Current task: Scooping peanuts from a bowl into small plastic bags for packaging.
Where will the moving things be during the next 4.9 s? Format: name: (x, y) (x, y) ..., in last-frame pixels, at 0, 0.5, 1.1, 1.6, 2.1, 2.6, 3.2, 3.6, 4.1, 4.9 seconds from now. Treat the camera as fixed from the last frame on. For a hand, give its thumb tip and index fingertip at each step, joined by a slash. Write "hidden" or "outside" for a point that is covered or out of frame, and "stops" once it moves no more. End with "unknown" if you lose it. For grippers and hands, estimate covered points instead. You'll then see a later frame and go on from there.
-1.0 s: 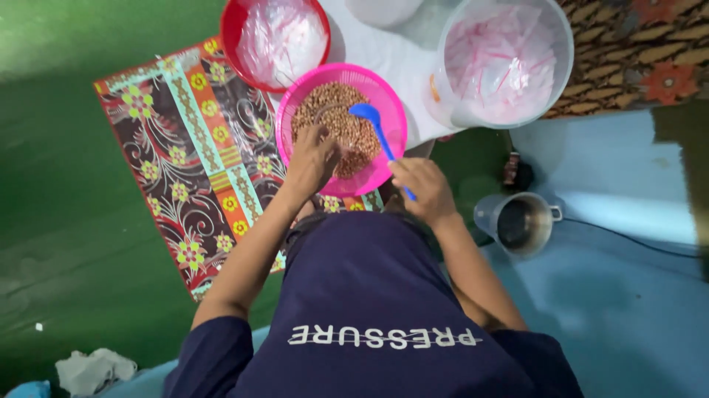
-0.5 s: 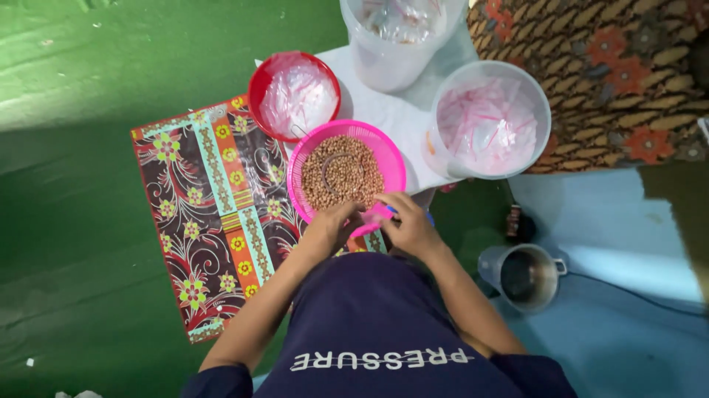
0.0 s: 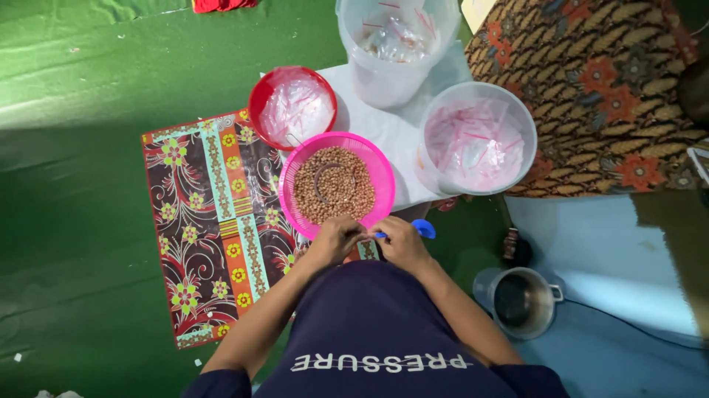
blue plastic spoon: (408, 231) (446, 240) (445, 290) (414, 315) (389, 268) (371, 230) (409, 238) (391, 212) (368, 179) (378, 194)
small clear plastic bag: hidden hidden hidden hidden (275, 138) (344, 230) (357, 234) (336, 238) (302, 246) (317, 215)
left hand: (367, 236)/(365, 234) (385, 75)/(374, 44) (277, 122)/(278, 118) (285, 133)/(278, 134) (276, 151)/(279, 153) (350, 238)/(343, 235) (351, 244)/(358, 235) (326, 249)/(329, 243) (298, 253)/(301, 247) (312, 220)/(314, 217)
right hand: (371, 232)/(371, 233) (430, 231)/(431, 225) (414, 265)/(416, 261) (384, 286)/(388, 280) (356, 249)/(357, 241) (348, 230)/(352, 226) (363, 233)/(372, 235) (373, 209)/(370, 209) (377, 198)/(373, 186) (402, 214)/(398, 204)

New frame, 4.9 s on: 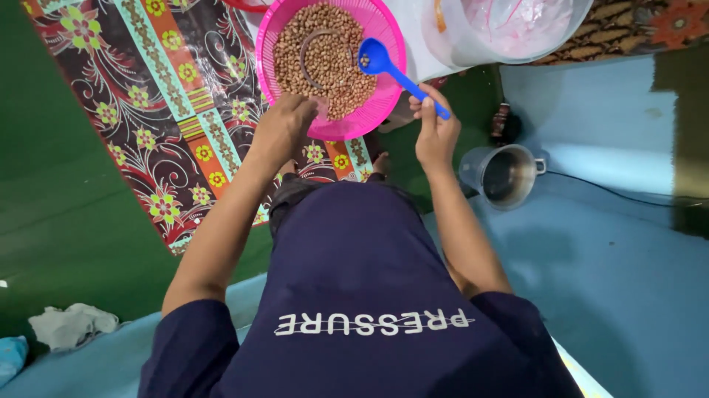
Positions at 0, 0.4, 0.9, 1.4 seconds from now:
blue plastic spoon: (399, 75) (365, 87) (398, 111) (412, 135)
small clear plastic bag: (319, 108) (332, 80) (335, 82) (358, 123)
left hand: (314, 115)/(315, 111) (330, 90)/(317, 80) (337, 85)/(338, 80) (354, 128)/(363, 103)
right hand: (431, 99)/(422, 87) (391, 140)/(384, 119) (409, 150)/(402, 126) (366, 123)/(367, 116)

